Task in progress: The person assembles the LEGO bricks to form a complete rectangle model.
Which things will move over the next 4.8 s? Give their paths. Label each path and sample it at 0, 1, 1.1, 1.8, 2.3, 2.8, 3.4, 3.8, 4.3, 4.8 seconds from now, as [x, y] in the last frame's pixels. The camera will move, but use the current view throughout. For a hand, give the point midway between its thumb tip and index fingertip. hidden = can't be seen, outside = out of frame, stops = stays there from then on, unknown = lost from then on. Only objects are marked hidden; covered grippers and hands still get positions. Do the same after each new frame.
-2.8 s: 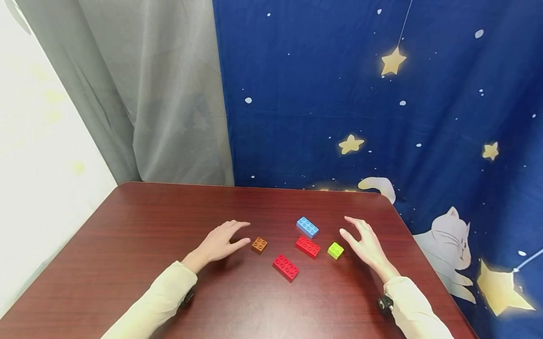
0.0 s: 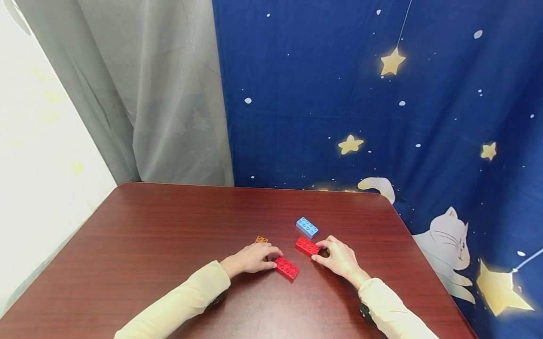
red long LEGO brick: [286, 267] [282, 260] [282, 259] [280, 256] [281, 255] stops
red long LEGO brick: [307, 247] [310, 252] [309, 253] [310, 258] [308, 255] stops
left hand: [275, 263] [268, 259] [267, 259] [266, 258] [268, 257] [269, 255] stops

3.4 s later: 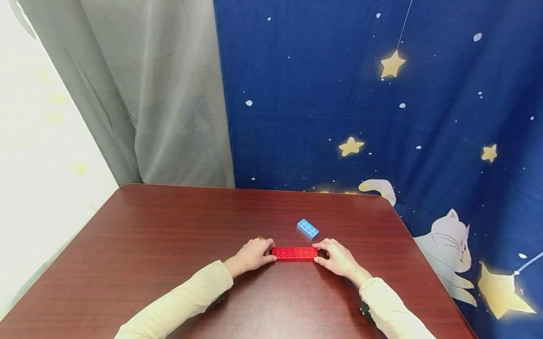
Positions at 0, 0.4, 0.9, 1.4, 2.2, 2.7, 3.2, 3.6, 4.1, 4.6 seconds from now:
right hand: [309, 254] [309, 253] [309, 254] [309, 253] [311, 233] [308, 232] [306, 232] [308, 234] [311, 234] [313, 235]

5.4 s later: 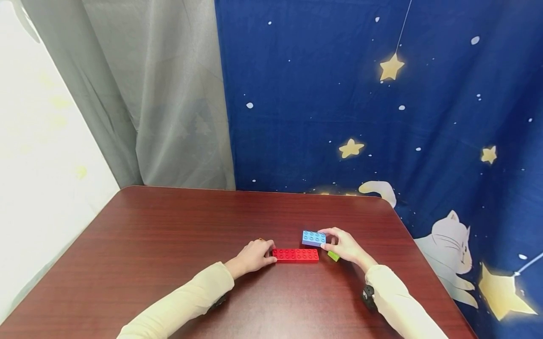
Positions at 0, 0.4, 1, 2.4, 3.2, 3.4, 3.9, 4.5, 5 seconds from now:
light blue long LEGO brick: [314, 238] [314, 242] [309, 247] [298, 252] stops
left hand: [271, 256] [271, 256] [271, 256] [271, 256] [271, 256] [275, 250] [283, 250] stops
right hand: [315, 240] [315, 244] [311, 248] [298, 254] stops

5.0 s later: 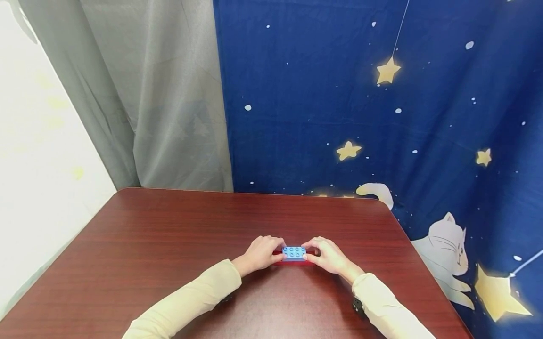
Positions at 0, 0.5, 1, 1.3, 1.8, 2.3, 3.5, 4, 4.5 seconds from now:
right hand: [297, 254] [298, 254] [298, 254] [299, 254] [299, 254] [299, 254] [297, 255] [297, 253] [316, 248]

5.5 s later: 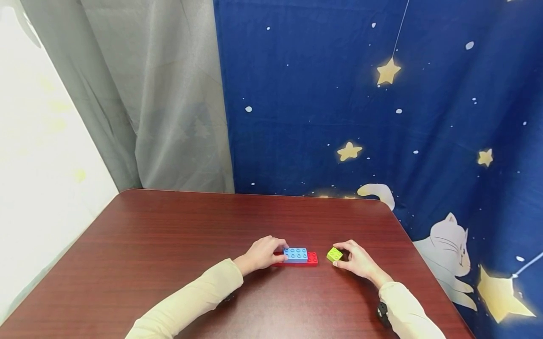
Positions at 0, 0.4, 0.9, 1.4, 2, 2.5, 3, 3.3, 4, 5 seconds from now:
lime green square LEGO brick: [335, 254] [335, 255] [334, 256] [333, 257] [327, 257] [321, 254] [315, 255] stops
right hand: [329, 257] [329, 257] [329, 257] [328, 259] [323, 259] [316, 255] [309, 256] stops

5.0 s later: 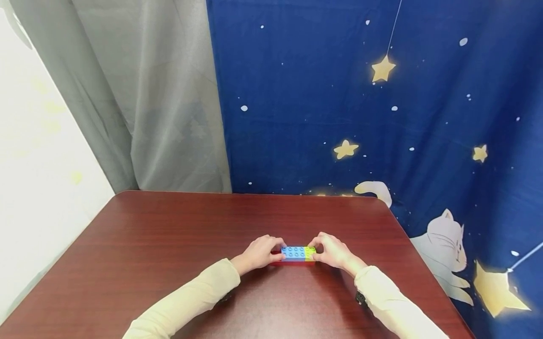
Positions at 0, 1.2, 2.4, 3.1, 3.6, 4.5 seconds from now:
left hand: [280, 255] [281, 255] [281, 255] [275, 253] [265, 248] [255, 246]

